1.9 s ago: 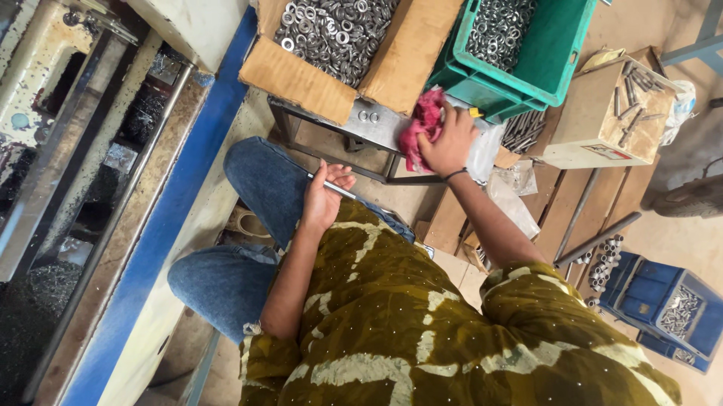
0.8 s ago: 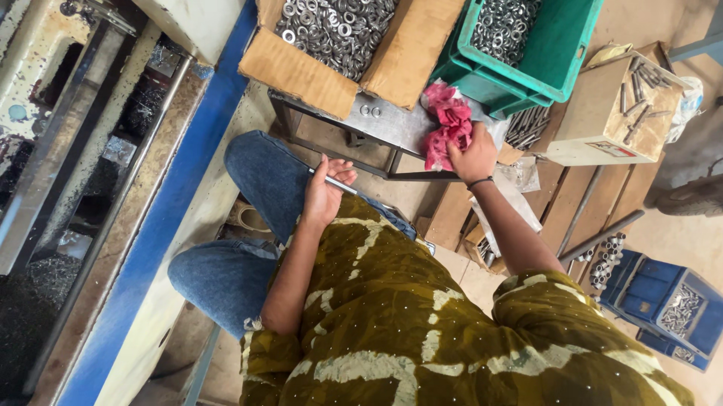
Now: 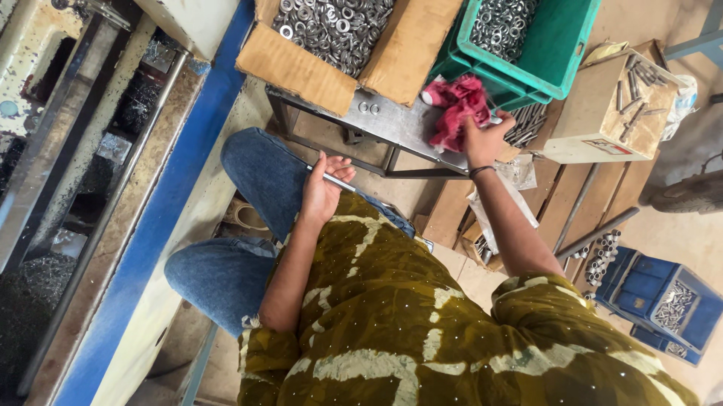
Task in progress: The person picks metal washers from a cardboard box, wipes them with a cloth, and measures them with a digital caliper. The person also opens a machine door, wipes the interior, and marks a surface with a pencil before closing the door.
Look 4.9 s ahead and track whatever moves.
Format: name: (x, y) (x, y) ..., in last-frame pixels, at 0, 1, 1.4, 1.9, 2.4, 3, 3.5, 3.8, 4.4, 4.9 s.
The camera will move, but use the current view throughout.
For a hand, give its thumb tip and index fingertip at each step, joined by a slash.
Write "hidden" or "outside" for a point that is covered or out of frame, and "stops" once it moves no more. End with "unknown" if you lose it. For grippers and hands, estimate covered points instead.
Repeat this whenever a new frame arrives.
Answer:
pink and white rag: (458, 109) (452, 109) (441, 104) (444, 101) (451, 108) (449, 101) (434, 142) (440, 164) hidden hidden
short steel rod: (332, 179) (332, 179) (332, 180) (330, 179) (332, 179) (332, 179) (331, 176) (262, 197) outside outside
small yellow-handled key tool: hidden hidden hidden hidden hidden hidden hidden (305, 173) outside outside
left hand: (319, 155)/(338, 160) (319, 154)/(337, 159) (320, 154)/(338, 160) (318, 155)/(336, 159) (320, 154)/(338, 160) (321, 154)/(339, 160) (323, 152)/(341, 157) (254, 185)/(258, 176) outside outside
right hand: (469, 113)/(502, 109) (467, 121)/(491, 109) (449, 124)/(461, 120) (441, 122)/(460, 100) (480, 117)/(487, 110) (449, 123)/(458, 120) (438, 123)/(430, 120) (311, 189)/(281, 173) outside outside

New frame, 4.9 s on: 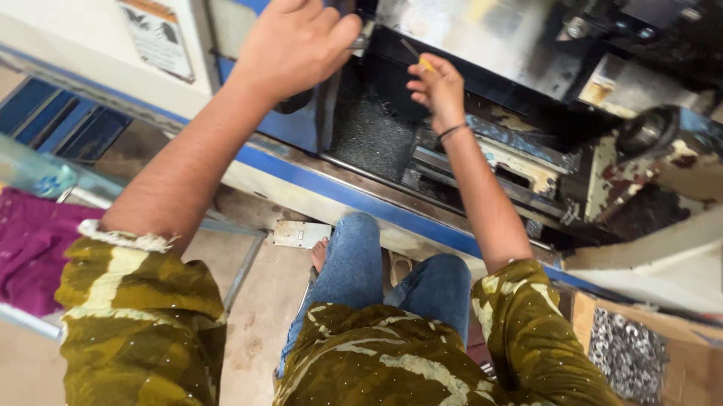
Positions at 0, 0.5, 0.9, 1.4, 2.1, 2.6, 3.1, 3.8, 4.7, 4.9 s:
short steel rod: (358, 44) (350, 30) (341, 24) (338, 26) stops
small yellow-handled key tool: (424, 62) (409, 28) (406, 23) (407, 14) (416, 16) (405, 26) (393, 15) (394, 15) (421, 6) (419, 14)
left hand: (336, 42)/(330, 38) (338, 40)/(323, 27) (329, 39)/(314, 21) (328, 40)/(313, 21) (324, 41)/(306, 26) (323, 39)/(303, 27) (326, 40)/(305, 28) stops
right hand: (420, 66)/(421, 57) (404, 28)/(404, 23) (403, 24)/(401, 19) (400, 11)/(402, 17) (412, 14)/(410, 11) (401, 23)/(397, 20) (388, 14)/(386, 12) (397, 11)/(396, 12) (414, 6)/(419, 7) (412, 14)/(413, 9)

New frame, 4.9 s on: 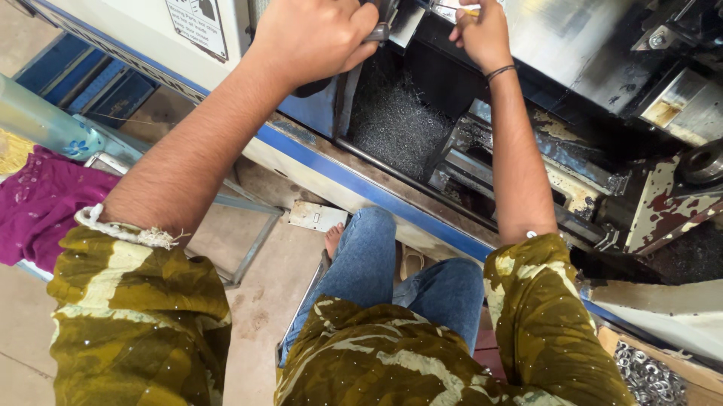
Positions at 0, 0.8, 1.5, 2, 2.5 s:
small yellow-handled key tool: (469, 12) (452, 9) (453, 12) hidden hidden
right hand: (461, 12)/(463, 6) (439, 1)/(442, 9) (445, 3)/(451, 7) (453, 19)/(452, 17) (459, 19)/(457, 16)

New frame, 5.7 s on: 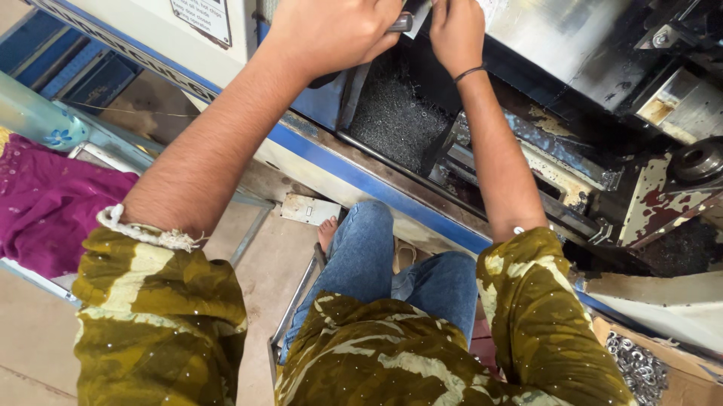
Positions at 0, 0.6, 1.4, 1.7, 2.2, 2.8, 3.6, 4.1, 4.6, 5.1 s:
small yellow-handled key tool: hidden (463, 6) (479, 34) (482, 36) (472, 31) (470, 13) outside outside outside outside
right hand: outside/(443, 2) (460, 2)/(460, 2) (475, 30)/(475, 28) (477, 32)/(477, 29) (468, 30)/(469, 25) (466, 14)/(465, 8) outside outside outside outside

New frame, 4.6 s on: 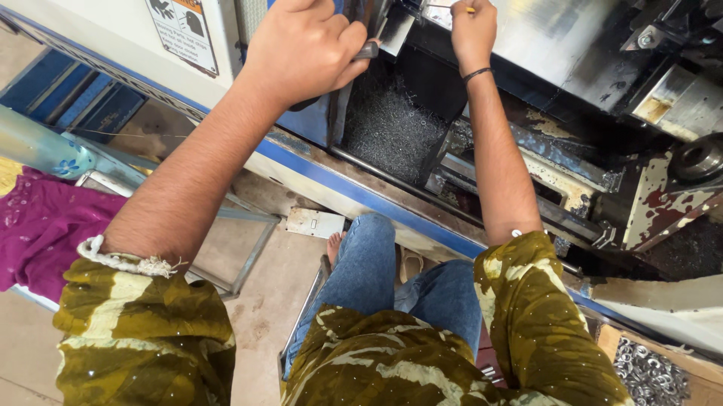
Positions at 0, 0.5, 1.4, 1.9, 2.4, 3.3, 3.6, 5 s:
small yellow-handled key tool: (467, 9) (435, 11) (441, 12) (444, 13) (438, 14) (428, 15) hidden (433, 34)
right hand: (455, 4)/(453, 12) (428, 11)/(425, 15) (455, 2)/(460, 13) (431, 12)/(430, 23) (455, 34)/(462, 27) (432, 11)/(425, 19) (426, 6)/(424, 15) (434, 34)/(430, 37)

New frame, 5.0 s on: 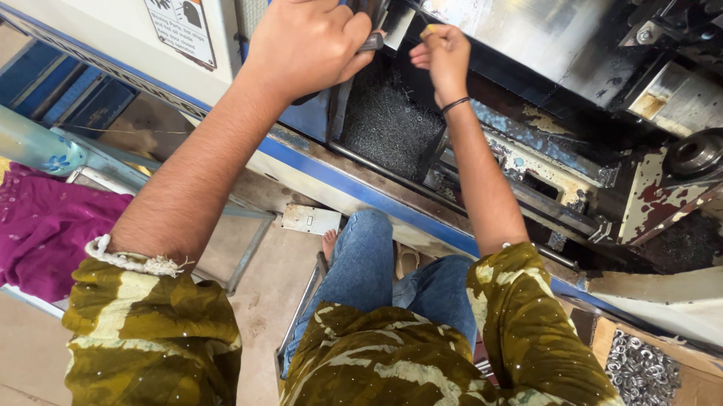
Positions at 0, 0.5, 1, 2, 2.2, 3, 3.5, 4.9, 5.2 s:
small yellow-handled key tool: (430, 29) (447, 39) (435, 46) (433, 32) (434, 30) (431, 37) (432, 38) (428, 25) (436, 26)

